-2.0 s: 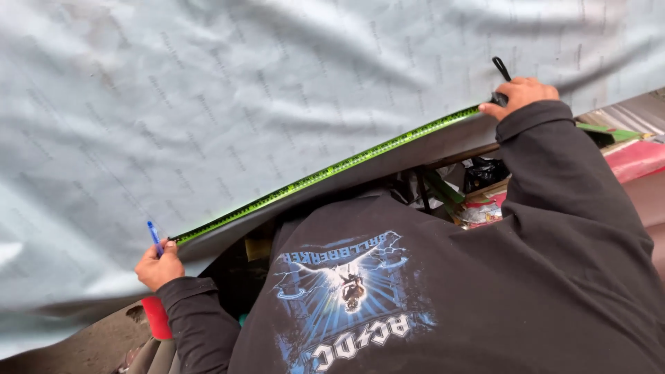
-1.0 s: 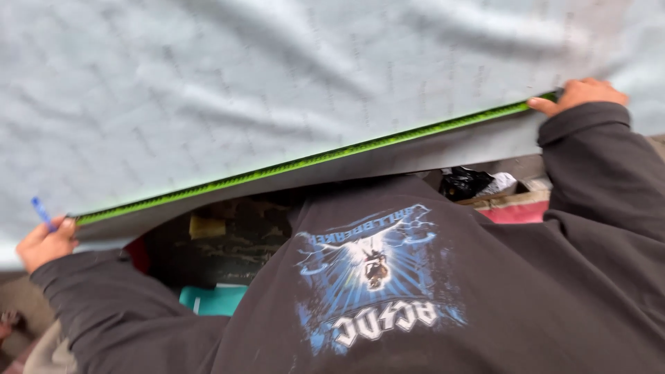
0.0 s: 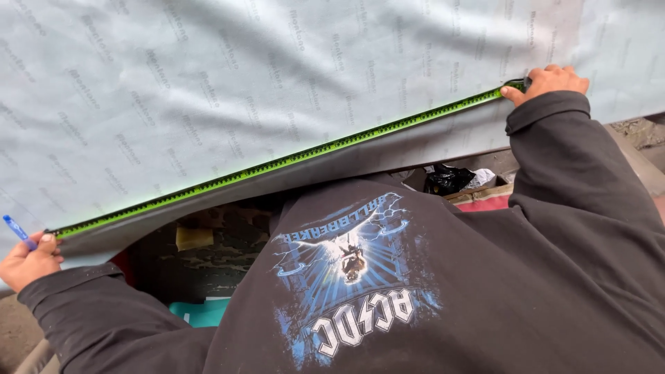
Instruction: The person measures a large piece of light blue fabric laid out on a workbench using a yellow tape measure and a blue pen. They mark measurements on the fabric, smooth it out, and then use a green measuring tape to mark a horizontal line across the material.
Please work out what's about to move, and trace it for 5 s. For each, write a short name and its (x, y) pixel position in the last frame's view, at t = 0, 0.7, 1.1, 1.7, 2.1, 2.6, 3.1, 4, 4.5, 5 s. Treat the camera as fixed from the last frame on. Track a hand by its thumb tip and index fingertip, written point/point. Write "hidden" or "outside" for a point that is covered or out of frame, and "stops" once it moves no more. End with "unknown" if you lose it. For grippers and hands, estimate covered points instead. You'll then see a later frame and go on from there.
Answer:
green tape measure: (289, 160) (293, 158) (282, 156) (318, 154) (352, 135) (369, 139) (369, 146) (384, 148) stops
blue pen: (20, 233) outside (466, 102) (482, 79) (482, 73) (480, 72) (485, 69) (497, 80) (498, 79) hidden
left hand: (48, 229)/(47, 230) outside (468, 109)/(439, 112) (489, 93)/(462, 97) (489, 89)/(462, 93) (488, 87)/(463, 91) (492, 86)/(467, 86) (517, 74)/(517, 70) (513, 63)/(518, 66) (544, 78)/(545, 89)
right hand: (501, 88)/(532, 87) (499, 89)/(529, 98) (494, 91)/(526, 88) (508, 92)/(537, 91) (566, 74)/(603, 72) (552, 77)/(600, 70) (554, 81)/(596, 73) (553, 80)/(588, 75) (551, 83)/(584, 76) (551, 81)/(581, 73)

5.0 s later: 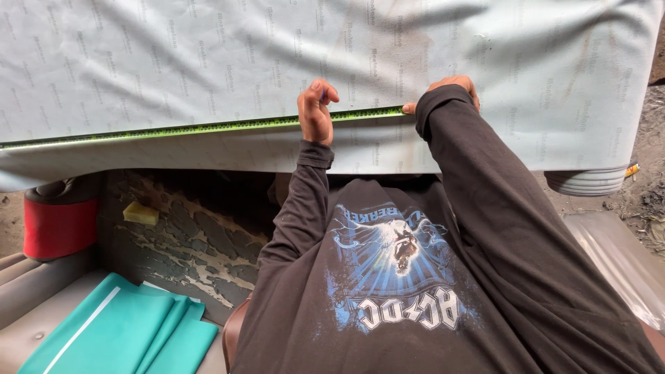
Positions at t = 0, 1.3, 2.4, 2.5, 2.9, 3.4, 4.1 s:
green tape measure: (208, 128) (206, 125) (206, 126) (204, 127) (198, 129) (214, 143) (172, 76)
blue pen: hidden (345, 102) (347, 103) (346, 103) (338, 102) (339, 115) (340, 67)
left hand: (315, 81)/(338, 100) (358, 104)/(362, 100) (360, 106)/(362, 101) (361, 105)/(364, 101) (348, 92)/(352, 88) (350, 121)/(345, 119) (348, 63)/(339, 60)
right hand: (397, 113)/(436, 115) (398, 118)/(431, 117) (402, 121)/(430, 117) (402, 120)/(430, 115) (405, 120)/(432, 111) (425, 115)/(448, 102) (428, 67)/(430, 65)

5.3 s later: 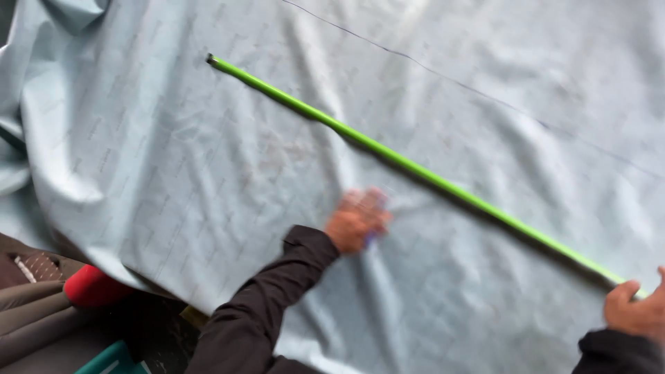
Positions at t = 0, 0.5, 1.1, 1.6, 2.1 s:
green tape measure: hidden (395, 147) (335, 112) (353, 124) (370, 127)
blue pen: (372, 233) (248, 116) (203, 78) (206, 80) (208, 83)
left hand: (373, 221)/(380, 208) (265, 118)/(257, 104) (220, 81)/(209, 72) stops

